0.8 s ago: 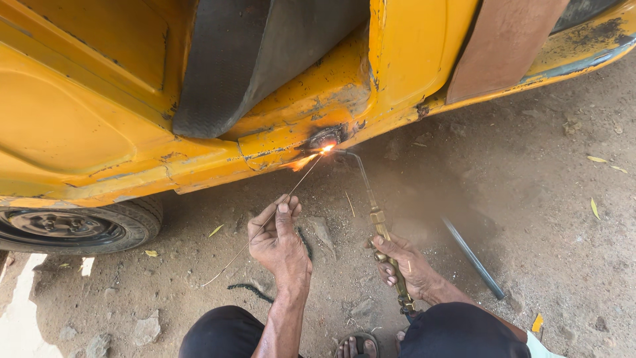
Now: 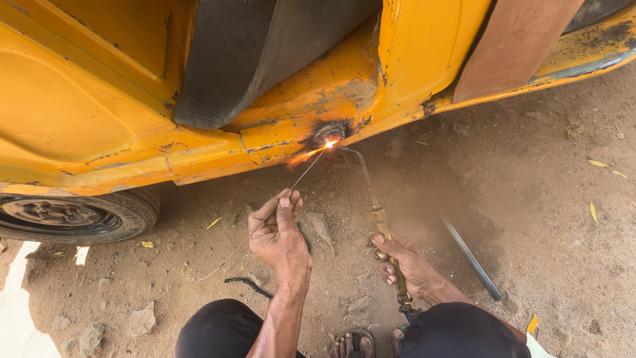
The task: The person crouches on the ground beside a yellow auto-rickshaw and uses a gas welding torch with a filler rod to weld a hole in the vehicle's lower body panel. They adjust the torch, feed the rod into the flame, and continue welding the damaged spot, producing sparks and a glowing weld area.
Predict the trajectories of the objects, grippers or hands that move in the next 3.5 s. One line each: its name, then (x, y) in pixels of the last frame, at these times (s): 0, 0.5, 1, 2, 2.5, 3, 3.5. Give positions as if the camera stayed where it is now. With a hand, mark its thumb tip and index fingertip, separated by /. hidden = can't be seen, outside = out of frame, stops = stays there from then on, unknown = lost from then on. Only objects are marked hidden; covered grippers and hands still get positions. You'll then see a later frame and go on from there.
brass gas welding torch: (381, 222) (380, 222) (379, 220) (380, 220) (380, 220) (378, 220) (406, 244)
left hand: (284, 201)/(279, 200) (284, 201)/(279, 200) (284, 203)/(279, 201) (284, 203)/(279, 202) (283, 204)/(277, 201) (282, 204)/(277, 202) (174, 254)/(172, 257)
right hand: (380, 238)/(367, 246) (380, 238)/(367, 246) (379, 238)/(366, 246) (379, 238)/(367, 245) (380, 237)/(367, 245) (379, 236)/(367, 245) (403, 269)/(403, 239)

